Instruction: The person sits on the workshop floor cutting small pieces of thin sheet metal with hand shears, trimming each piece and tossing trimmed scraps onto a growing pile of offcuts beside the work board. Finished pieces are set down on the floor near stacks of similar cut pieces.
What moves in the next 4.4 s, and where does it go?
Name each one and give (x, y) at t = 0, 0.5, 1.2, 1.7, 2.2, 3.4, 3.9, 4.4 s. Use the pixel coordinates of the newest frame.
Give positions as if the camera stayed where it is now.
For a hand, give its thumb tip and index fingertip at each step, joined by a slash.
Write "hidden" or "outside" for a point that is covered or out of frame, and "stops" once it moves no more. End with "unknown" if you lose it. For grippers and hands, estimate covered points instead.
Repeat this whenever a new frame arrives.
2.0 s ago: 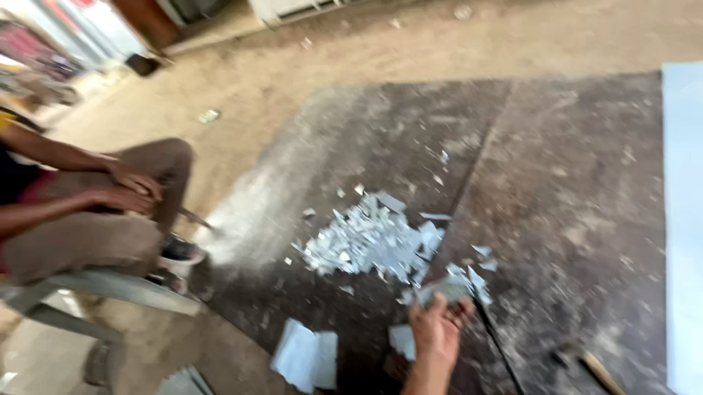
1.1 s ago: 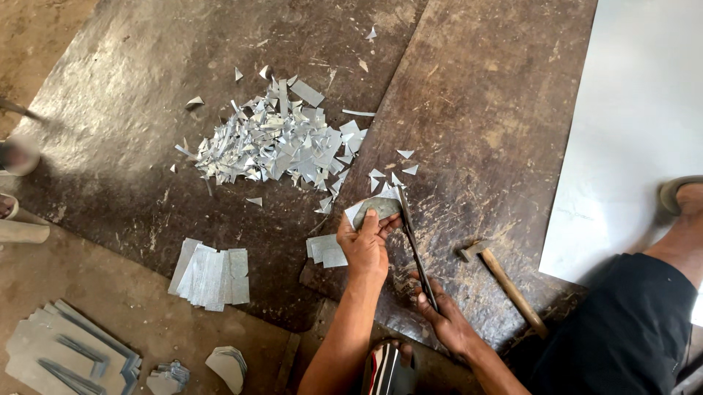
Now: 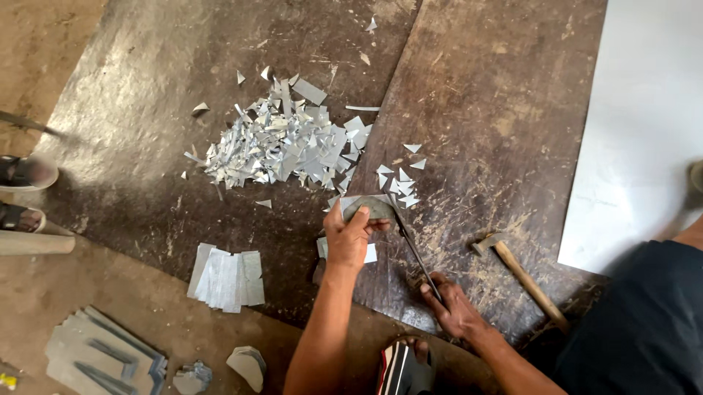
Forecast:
long dark metal hand shears: (414, 248) (408, 251) (399, 249) (370, 202) (402, 274) hidden hidden hidden
dull grey curved metal template: (369, 208) (363, 211) (363, 227) (309, 174) (423, 194) (443, 152) (348, 203) (351, 215)
small shiny sheet metal piece: (360, 201) (352, 200) (354, 215) (302, 160) (426, 172) (445, 138) (353, 197) hidden
left hand: (365, 207)/(366, 201) (361, 209)/(361, 196) (363, 223)/(365, 210) (307, 171)/(303, 149) (423, 195)/(423, 172) (428, 171)/(422, 151) (350, 189)/(355, 184) (345, 205)/(347, 213)
right hand: (424, 287)/(427, 291) (423, 290)/(425, 289) (420, 288)/(416, 283) (395, 247)/(409, 259) (460, 206)/(451, 192) (454, 148)/(461, 149) unknown

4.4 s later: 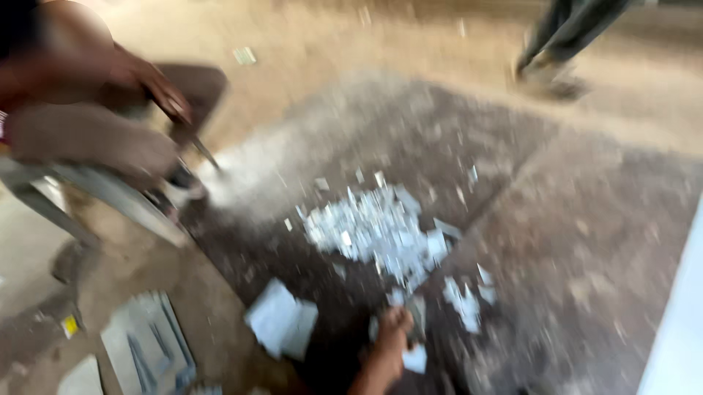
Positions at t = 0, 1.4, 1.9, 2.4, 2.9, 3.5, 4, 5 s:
long dark metal hand shears: hidden (480, 384) (476, 373) (471, 373) (467, 378) (461, 375) (444, 359) hidden
dull grey curved metal template: (414, 318) (460, 326) (459, 327) (453, 341) (442, 342) (433, 345) (413, 324) outside
small shiny sheet metal piece: hidden (464, 320) (461, 319) (454, 333) (444, 339) (435, 343) (415, 320) (445, 380)
left hand: (412, 307)/(411, 315) (457, 325)/(459, 320) (454, 323)/(458, 317) (452, 339)/(456, 334) (441, 338)/(445, 332) (430, 344)/(436, 336) (417, 329)/(423, 322) (456, 394)/(456, 383)
right hand: (469, 368)/(480, 390) outside outside outside outside outside outside outside

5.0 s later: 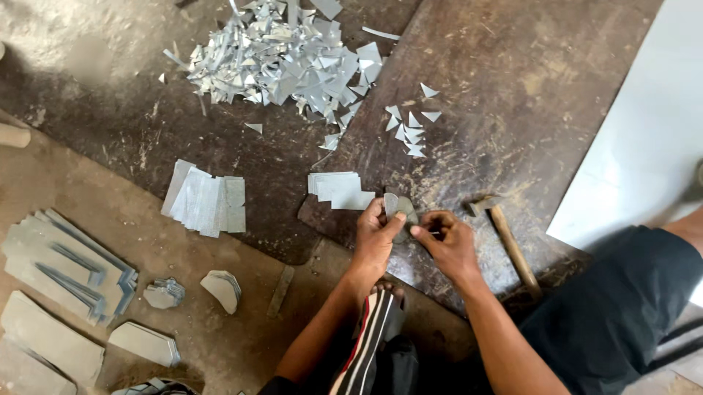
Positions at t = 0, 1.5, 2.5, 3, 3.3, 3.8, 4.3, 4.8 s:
dull grey curved metal template: (404, 215) (407, 269) (413, 239) (434, 195) (436, 193) (438, 190) (441, 192) (433, 222)
small shiny sheet metal piece: (392, 205) (220, 293) stops
small shiny sheet metal piece: (351, 201) (353, 202) (417, 219) (438, 192) (439, 190) (443, 186) (445, 189) (447, 211)
left hand: (403, 215)/(402, 206) (348, 208)/(343, 183) (413, 232)/(418, 231) (419, 194)/(430, 185) (416, 192)/(422, 184) (411, 187)/(418, 180) (423, 189)/(424, 186) (422, 229)/(426, 212)
right hand: (416, 230)/(424, 220) (414, 268)/(415, 265) (419, 243)/(421, 238) (439, 210)/(437, 202) (435, 230)/(453, 218) (427, 215)/(441, 223) (424, 219)/(436, 220) (446, 232)/(457, 210)

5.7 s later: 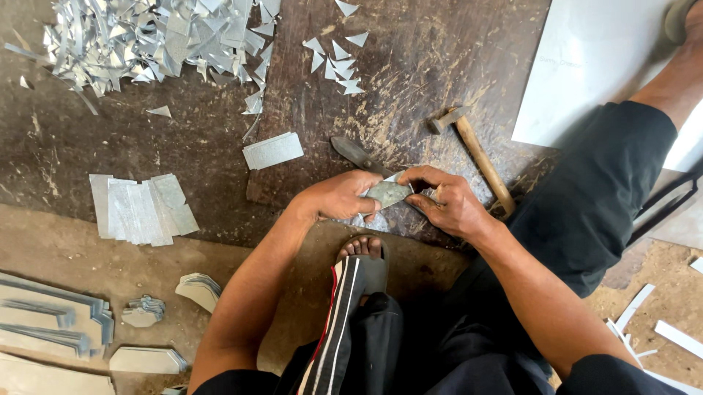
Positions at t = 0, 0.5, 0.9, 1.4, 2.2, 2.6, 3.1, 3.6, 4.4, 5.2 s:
long dark metal hand shears: (402, 197) (402, 197) (402, 197) (402, 197) (402, 197) (402, 197) (383, 179) (369, 186) (372, 147) (368, 148)
dull grey curved metal template: (388, 194) (391, 197) (394, 196) (392, 172) (375, 179) (368, 177) (320, 176) (299, 146) (320, 102) (316, 105)
small shiny sheet metal piece: (392, 181) (399, 184) (405, 184) (397, 166) (375, 173) (364, 170) (314, 170) (293, 140) (310, 96) (307, 99)
left hand: (376, 209)/(378, 208) (380, 208)/(380, 205) (386, 206)/(388, 192) (372, 189)/(371, 166) (372, 178)/(377, 171) (364, 176)/(368, 170) (317, 175)/(319, 169) (294, 148)/(292, 137) (314, 104)/(315, 96) (309, 106)/(306, 99)
right hand: (409, 200)/(404, 180) (410, 195)/(415, 176) (409, 194)/(408, 192) (411, 173)/(413, 174) (393, 181)/(394, 170) (392, 188)/(393, 167) (419, 217)/(431, 205) (402, 229)/(405, 227) (394, 185)/(387, 175) (383, 180)/(385, 184)

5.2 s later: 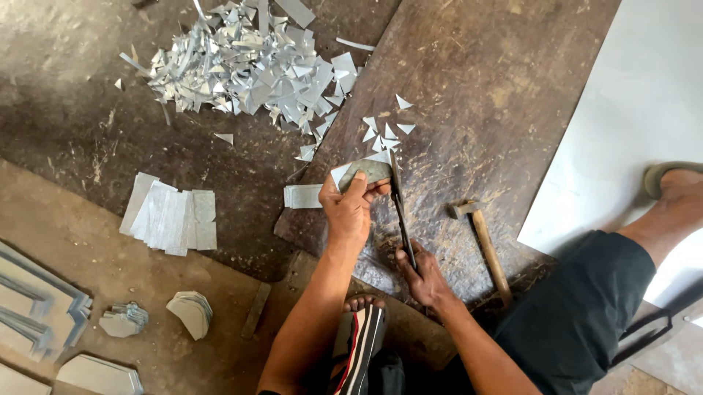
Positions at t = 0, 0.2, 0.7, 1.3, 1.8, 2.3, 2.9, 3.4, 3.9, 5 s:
long dark metal hand shears: (402, 219) (397, 219) (384, 216) (377, 219) (371, 217) (322, 156) (418, 273) (418, 273) (397, 248) (402, 228)
dull grey curved metal template: (366, 173) (360, 182) (345, 171) (336, 179) (335, 186) (272, 114) (376, 241) (391, 245) (356, 241) (373, 183)
small shiny sheet metal piece: (360, 167) (354, 176) (334, 161) (326, 165) (325, 168) (260, 98) (373, 221) (396, 231) (361, 228) (377, 171)
left hand: (360, 173)/(359, 166) (357, 181)/(356, 175) (342, 169)/(344, 161) (338, 177)/(339, 169) (334, 180)/(336, 173) (271, 116)/(273, 94) (377, 239)/(384, 219) (392, 239)/(392, 240) (357, 234)/(360, 238) (375, 182)/(377, 184)
right hand: (400, 251)/(399, 254) (401, 258)/(396, 251) (391, 257)/(393, 260) (390, 259)/(387, 256) (384, 255)/(381, 247) (342, 201)/(354, 211) (403, 254)/(408, 241) (400, 251)/(404, 248) (416, 297)/(424, 292) (410, 274)/(403, 260)

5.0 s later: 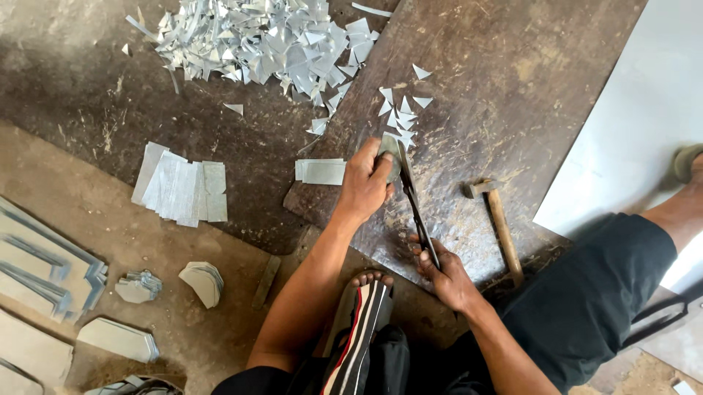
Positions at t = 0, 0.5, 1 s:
right hand: (422, 253)/(415, 239) (415, 252)/(410, 229) (412, 237)/(412, 244)

